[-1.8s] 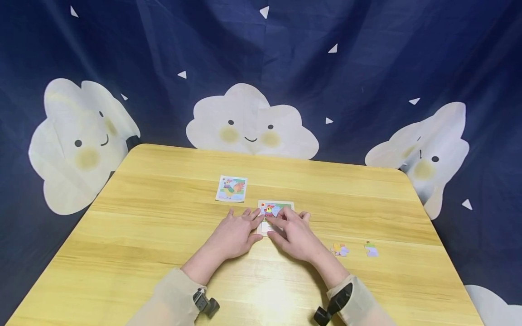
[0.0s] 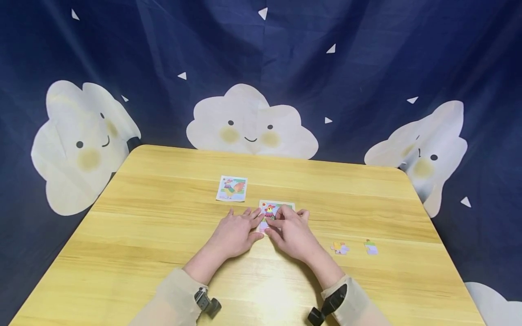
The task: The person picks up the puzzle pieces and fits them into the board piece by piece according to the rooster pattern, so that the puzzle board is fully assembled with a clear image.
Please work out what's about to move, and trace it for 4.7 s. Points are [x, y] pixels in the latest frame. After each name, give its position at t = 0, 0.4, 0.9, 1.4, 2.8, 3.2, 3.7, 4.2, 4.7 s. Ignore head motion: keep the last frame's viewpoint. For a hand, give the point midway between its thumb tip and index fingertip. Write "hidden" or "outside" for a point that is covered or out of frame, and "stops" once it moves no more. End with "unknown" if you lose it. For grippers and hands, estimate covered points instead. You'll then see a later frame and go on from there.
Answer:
right hand: [264, 226] [264, 227] [264, 227] [264, 229] [267, 229] [279, 229] [316, 231] [333, 246] [341, 252]

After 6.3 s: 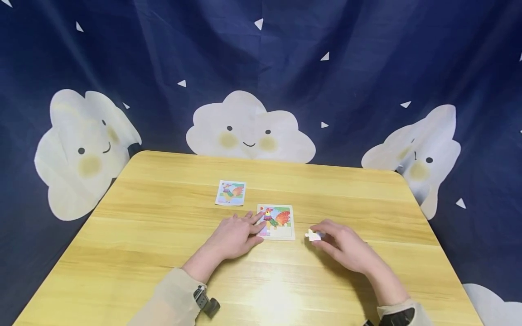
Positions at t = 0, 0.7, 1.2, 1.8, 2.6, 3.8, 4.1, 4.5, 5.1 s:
yellow and lavender puzzle piece: [314, 235] [284, 232] [275, 230] [273, 229] [272, 229] [275, 230] stops
right hand: [310, 238] [281, 236] [272, 234] [270, 233] [272, 232] stops

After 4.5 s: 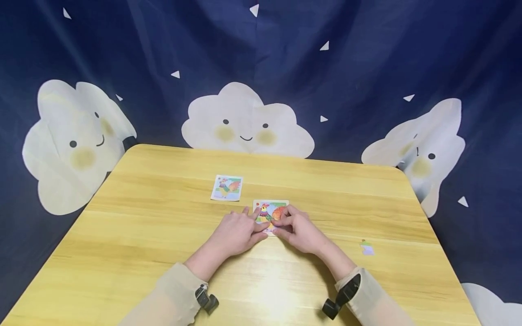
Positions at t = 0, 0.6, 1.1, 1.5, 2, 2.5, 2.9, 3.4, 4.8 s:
green and lavender puzzle piece: [367, 248] [367, 248] [367, 248] [367, 248] [367, 248] [368, 250] [365, 248] [362, 251] [336, 236]
right hand: [271, 229] [271, 229] [291, 231] [329, 239] [359, 247] [364, 252] [363, 249] [362, 250] [332, 238]

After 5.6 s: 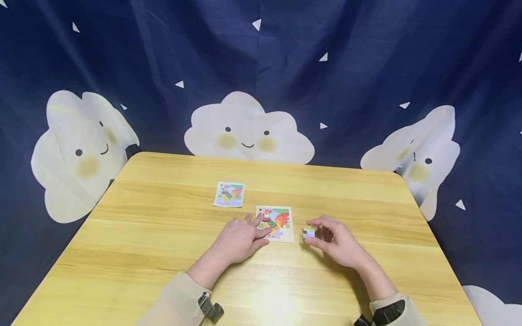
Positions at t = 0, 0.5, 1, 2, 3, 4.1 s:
green and lavender puzzle piece: [309, 233] [299, 229] [287, 231] stops
right hand: [306, 235] [295, 230] [283, 233] stops

